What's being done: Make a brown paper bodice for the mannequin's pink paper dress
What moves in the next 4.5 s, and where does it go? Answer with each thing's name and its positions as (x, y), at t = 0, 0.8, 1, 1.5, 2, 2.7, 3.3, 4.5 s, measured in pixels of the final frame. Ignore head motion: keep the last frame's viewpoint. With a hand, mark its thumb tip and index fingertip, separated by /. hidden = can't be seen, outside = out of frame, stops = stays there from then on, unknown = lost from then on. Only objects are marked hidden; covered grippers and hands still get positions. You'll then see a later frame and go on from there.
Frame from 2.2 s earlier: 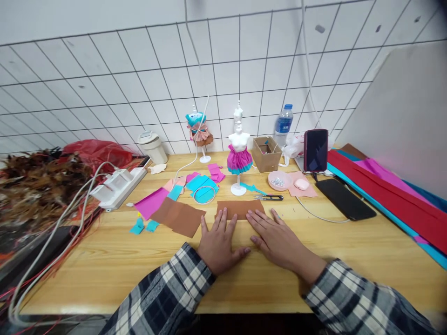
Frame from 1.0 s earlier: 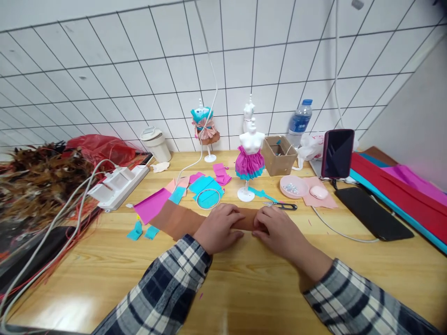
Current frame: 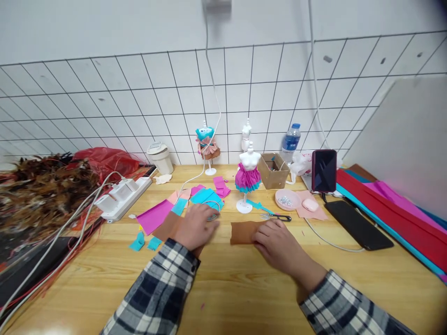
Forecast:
small brown paper rectangle: (250, 233) (257, 237) (259, 236) (261, 237) (259, 237) (255, 238) stops
black-handled thread snips: (279, 217) (279, 217) (279, 217) (279, 217) (277, 216) (251, 237) (254, 237) (255, 236)
thin roll of white tape: (210, 206) (210, 206) (210, 206) (210, 206) (210, 206) (210, 206) (211, 209) (242, 223)
left hand: (220, 225)/(221, 220) (240, 247)/(243, 250) (241, 246)/(241, 250) (243, 236)/(236, 245) (241, 247)/(233, 235) (238, 247)/(229, 234) (206, 218)/(205, 219) (242, 242)/(248, 241)
right hand: (257, 243)/(256, 245) (264, 256)/(257, 246) (269, 251)/(262, 246) (275, 253)/(268, 248) (286, 229)/(279, 227) (260, 238)/(256, 241) (270, 228)/(263, 226) (248, 237)/(253, 230)

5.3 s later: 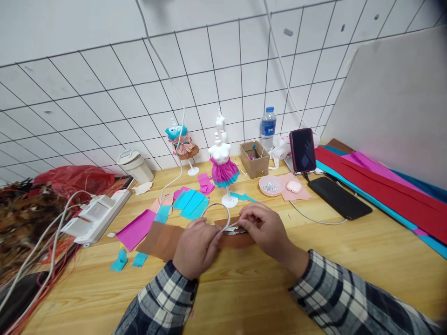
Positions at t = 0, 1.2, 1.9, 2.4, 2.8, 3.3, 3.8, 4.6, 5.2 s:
thin roll of white tape: (216, 219) (181, 209) stops
long white tape strip: hidden (246, 214) (229, 237) (220, 234) (226, 234) (226, 236) (226, 237) (227, 237) (227, 245)
left hand: (219, 235)/(223, 234) (186, 215)/(188, 215) (223, 249)/(225, 254) (214, 244)/(219, 256) (217, 246)/(220, 257) (219, 247)/(220, 257) (219, 246)/(220, 257) (217, 230)/(221, 231) (218, 247)/(222, 241)
right hand: (240, 221)/(241, 224) (254, 215)/(257, 220) (245, 224)/(252, 227) (305, 182)/(314, 181) (311, 187)/(329, 183) (309, 185)/(325, 177) (312, 185)/(327, 177) (232, 235)/(223, 229) (233, 241)/(227, 241)

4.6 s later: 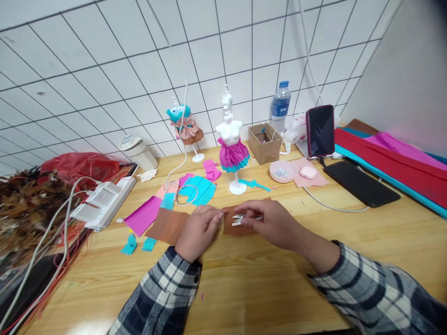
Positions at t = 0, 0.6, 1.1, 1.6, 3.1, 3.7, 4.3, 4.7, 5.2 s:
long white tape strip: (237, 223) (234, 230) (230, 232) (228, 234) (237, 233) (238, 233) (245, 232) (249, 232) (250, 232)
left hand: (226, 216)/(230, 217) (227, 233)/(231, 227) (226, 235)/(231, 227) (226, 234)/(231, 228) (229, 235)/(229, 227) (229, 234)/(227, 226) (245, 230)/(242, 229) stops
right hand: (242, 221)/(233, 215) (242, 227)/(236, 227) (238, 227)/(233, 229) (236, 228)/(232, 230) (249, 228)/(246, 226) (251, 227)/(253, 223) (250, 226)/(255, 225) (258, 224)/(258, 219) (261, 224)/(264, 219)

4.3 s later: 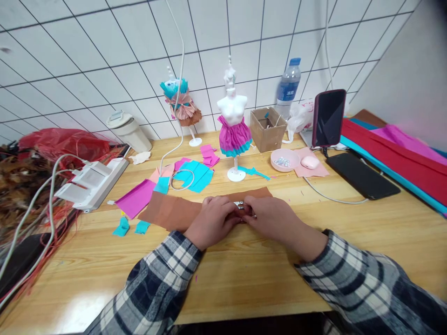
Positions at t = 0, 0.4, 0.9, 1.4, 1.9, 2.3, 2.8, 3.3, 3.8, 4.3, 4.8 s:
thin roll of white tape: (182, 180) (182, 180) (182, 180) (183, 178) (200, 178) (230, 191) (227, 191) (224, 195) (226, 195) (228, 199) (188, 184)
left hand: (241, 218)/(237, 217) (237, 218)/(235, 217) (237, 219)/(236, 217) (188, 187)/(188, 180) (200, 187)/(200, 187) (228, 211)/(231, 206) (232, 212)/(236, 210) (229, 212)/(236, 212) (230, 210)/(235, 207) (227, 206)/(232, 207) (191, 186)/(194, 187)
right hand: (246, 214)/(251, 213) (254, 212)/(254, 208) (257, 213)/(261, 207) (261, 194)/(263, 192) (250, 198)/(246, 193) (240, 209)/(242, 199) (239, 206)/(244, 209) (242, 206)/(242, 199) (244, 201)/(242, 203) (247, 200)/(247, 204) (256, 192)/(256, 198)

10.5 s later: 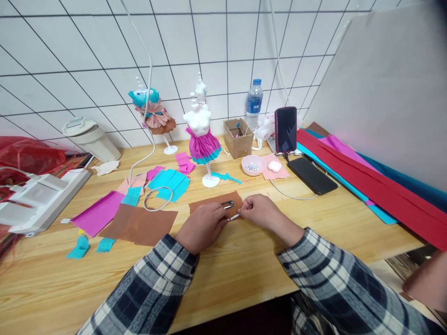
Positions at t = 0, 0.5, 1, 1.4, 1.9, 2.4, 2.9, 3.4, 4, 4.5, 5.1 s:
small brown paper rectangle: (219, 201) (219, 201) (219, 201) (219, 201) (219, 201) (219, 201) (219, 201) (219, 201) (216, 214) (202, 214) (219, 226)
black-handled thread snips: (226, 205) (226, 205) (226, 205) (226, 205) (226, 205) (226, 205) (226, 205) (224, 207) (194, 194) (181, 195) (182, 193)
long white tape strip: hidden hidden hidden hidden hidden hidden hidden (225, 220) (225, 220) (210, 227) (225, 237)
short white tape strip: (234, 217) (233, 218) (233, 217) (234, 217) (236, 217) (236, 217) (240, 214) (242, 213) (230, 220) (242, 227) (257, 236)
left hand: (227, 218)/(228, 222) (226, 221)/(228, 222) (227, 218)/(228, 221) (228, 217)/(229, 219) (227, 219)/(235, 220) (227, 219)/(235, 221) (226, 219)/(235, 221) (220, 213)/(222, 209) (190, 199)/(190, 202) (188, 196)/(185, 184) (205, 209)/(199, 192)
right hand: (242, 213)/(244, 216) (240, 214)/(243, 217) (239, 213)/(243, 216) (241, 214)/(243, 217) (241, 214)/(242, 216) (241, 213)/(245, 214) (249, 211)/(254, 211) (250, 205)/(253, 204) (240, 215)/(239, 217) (210, 215)/(216, 206) (223, 215)/(229, 210)

